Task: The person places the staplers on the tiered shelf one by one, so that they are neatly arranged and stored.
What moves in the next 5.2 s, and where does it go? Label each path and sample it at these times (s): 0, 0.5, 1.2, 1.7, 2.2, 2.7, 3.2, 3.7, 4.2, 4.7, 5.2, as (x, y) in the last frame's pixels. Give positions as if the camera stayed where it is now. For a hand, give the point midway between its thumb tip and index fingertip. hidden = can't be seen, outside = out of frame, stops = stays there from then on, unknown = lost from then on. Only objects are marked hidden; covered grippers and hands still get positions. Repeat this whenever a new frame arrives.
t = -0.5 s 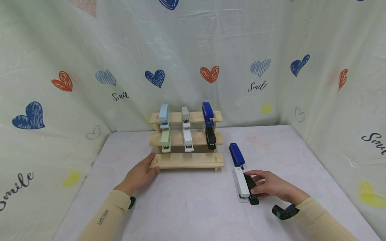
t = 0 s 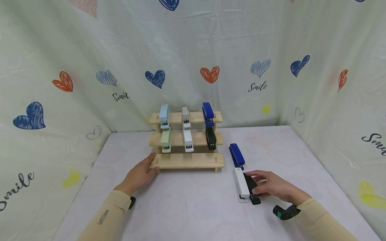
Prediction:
black stapler: (253, 188) (253, 188) (254, 188) (254, 187) (253, 187) (253, 186) (255, 185) (255, 180) (247, 174) (213, 172) (186, 170)
right hand: (248, 186) (249, 185) (248, 184) (249, 182) (248, 183) (250, 181) (253, 179) (254, 174) (247, 168) (212, 166) (183, 166)

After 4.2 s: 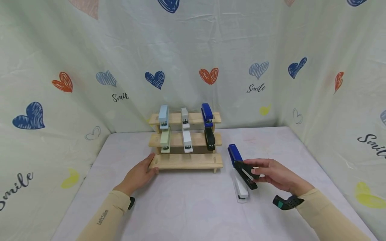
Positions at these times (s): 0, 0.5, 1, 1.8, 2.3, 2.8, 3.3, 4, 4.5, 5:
black stapler: (246, 174) (212, 172) (185, 171) (169, 167) (165, 166) stops
right hand: (246, 168) (211, 166) (182, 166) (165, 163) (161, 162) (159, 161) (162, 163) (217, 166) (243, 173) (238, 180)

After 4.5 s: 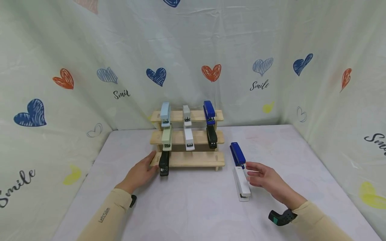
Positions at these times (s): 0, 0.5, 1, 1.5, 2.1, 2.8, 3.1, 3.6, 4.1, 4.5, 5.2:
white stapler: (242, 183) (242, 183) (242, 183) (241, 183) (241, 183) (242, 184) (242, 183) (232, 176) (204, 169) (194, 165) (192, 163)
right hand: (245, 172) (241, 179) (240, 179) (240, 180) (239, 181) (241, 180) (241, 178) (230, 171) (201, 165) (191, 159) (188, 157)

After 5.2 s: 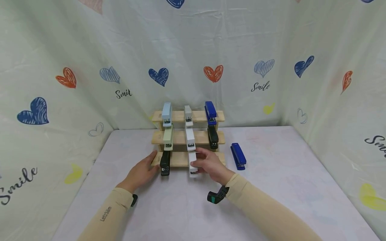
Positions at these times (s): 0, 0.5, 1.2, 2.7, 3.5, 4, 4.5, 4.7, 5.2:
right hand: (189, 157) (185, 156) (185, 156) (202, 162) (251, 152) (243, 153) (239, 154) stops

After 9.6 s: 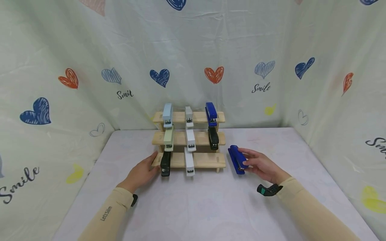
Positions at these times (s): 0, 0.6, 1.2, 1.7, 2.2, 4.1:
dark blue stapler: (238, 159) (228, 161) (225, 164) (218, 165) (214, 163) hidden
right hand: (240, 157) (230, 158) (226, 162) (217, 163) (213, 161) unknown

